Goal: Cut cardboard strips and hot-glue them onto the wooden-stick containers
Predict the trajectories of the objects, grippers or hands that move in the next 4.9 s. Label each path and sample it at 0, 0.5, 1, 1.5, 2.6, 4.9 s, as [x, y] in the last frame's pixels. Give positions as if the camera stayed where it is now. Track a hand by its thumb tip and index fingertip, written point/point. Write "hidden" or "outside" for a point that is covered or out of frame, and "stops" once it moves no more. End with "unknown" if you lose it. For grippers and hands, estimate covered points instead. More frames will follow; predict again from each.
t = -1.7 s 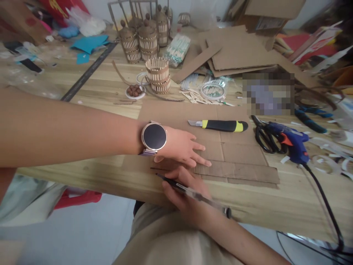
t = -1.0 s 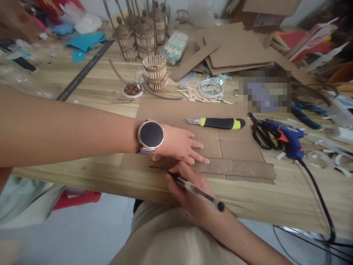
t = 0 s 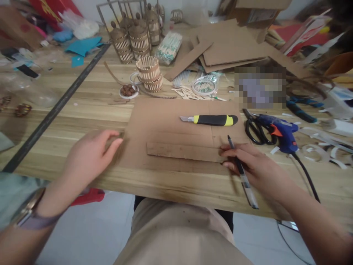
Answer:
black and clear pen: [242, 173] [235, 172] [197, 174] [192, 176] [191, 178] [152, 181]
long cardboard strip: [188, 152] [183, 152] [163, 159] [161, 159] [160, 161] hidden
large flat cardboard sheet: [190, 136] [194, 136] [199, 138] stops
left hand: [122, 141]/[121, 137] [130, 165]/[130, 156] [127, 165]/[131, 157] [126, 167]/[133, 162] [125, 168]/[131, 165] unknown
right hand: [225, 162]/[221, 160] [219, 162]/[216, 160] [186, 163]/[183, 162] [183, 163]/[178, 163] [183, 163]/[179, 164] [133, 174]/[127, 175]

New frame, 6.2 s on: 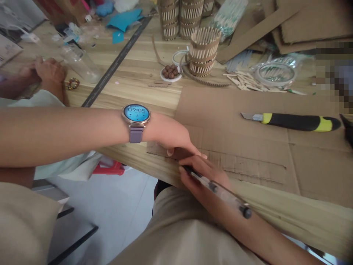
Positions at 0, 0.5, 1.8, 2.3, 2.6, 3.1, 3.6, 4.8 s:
black and clear pen: [211, 185] [252, 189] [277, 189] [197, 172] [193, 173] [312, 199] [273, 189] hidden
long cardboard strip: [216, 161] [214, 159] [213, 161] [211, 160] [211, 160] [209, 160] [211, 157] [247, 89]
large flat cardboard sheet: [268, 141] [268, 141] [268, 141] [268, 141] [268, 141] [268, 141] [268, 141] [254, 140]
right hand: [184, 166]/[180, 169] [211, 170]/[206, 172] [243, 179]/[237, 181] [176, 165]/[170, 165] [174, 165]/[169, 166] [264, 183]/[258, 182] [263, 171]/[252, 174] [301, 88]/[302, 81]

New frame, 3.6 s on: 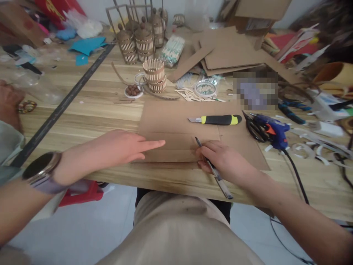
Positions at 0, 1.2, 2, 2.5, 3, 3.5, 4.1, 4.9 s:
black and clear pen: [213, 169] hidden [210, 100] stops
long cardboard strip: [172, 155] [189, 101] stops
large flat cardboard sheet: [200, 135] [195, 136] [190, 133] [191, 131] [191, 132] [192, 133] [188, 132] [187, 132]
black and yellow utility knife: [215, 119] [215, 119] [225, 133] [226, 136] [228, 146] [231, 145] [242, 143] [212, 152]
left hand: [140, 154]/[161, 145] [180, 168]/[180, 160] [168, 161]/[176, 151] [183, 161]/[188, 146] [179, 162]/[188, 144] [179, 133]/[182, 124] [213, 138]/[219, 122] [212, 142]/[215, 125]
right hand: [203, 157]/[198, 161] [218, 98]/[219, 94] [222, 115]/[213, 129] [222, 130]/[214, 124] [225, 145]/[214, 128] [229, 131]/[212, 129] [236, 124]/[228, 129] [204, 154]/[202, 156]

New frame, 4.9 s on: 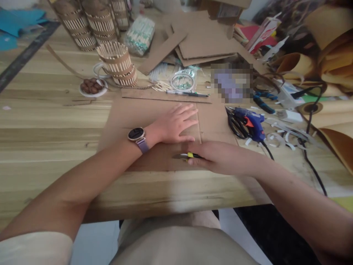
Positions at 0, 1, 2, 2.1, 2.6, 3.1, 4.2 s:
black and yellow utility knife: [196, 156] [192, 162] [219, 161] [219, 161] [220, 161] [220, 161] [241, 164]
right hand: [187, 161]/[186, 162] [188, 165]/[190, 164] [202, 164]/[188, 166] [201, 165]/[186, 168] [203, 163]/[187, 165] [206, 164]/[185, 160] [224, 166]/[200, 162]

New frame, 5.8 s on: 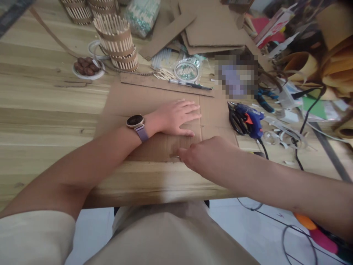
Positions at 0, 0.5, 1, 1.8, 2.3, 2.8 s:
black and yellow utility knife: [218, 155] [236, 157] [199, 157] [188, 156] [219, 156] [238, 158]
right hand: [202, 156]/[189, 158] [215, 158]/[192, 154] [202, 154]/[201, 155] [190, 155]/[187, 156] [202, 155]/[184, 153] [212, 157]/[195, 153]

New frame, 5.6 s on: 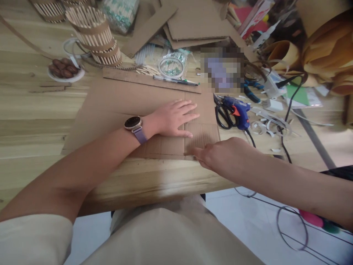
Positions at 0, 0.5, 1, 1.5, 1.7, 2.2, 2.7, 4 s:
black and yellow utility knife: [236, 157] [242, 158] [251, 159] [260, 161] [264, 161] [269, 163] [232, 160] [185, 155]
right hand: [216, 155]/[194, 152] [224, 157]/[201, 153] [225, 156]/[206, 154] [234, 157]/[214, 152] [241, 158]/[217, 151] [239, 159]/[235, 162] [234, 160]/[232, 163] [196, 152]/[186, 153]

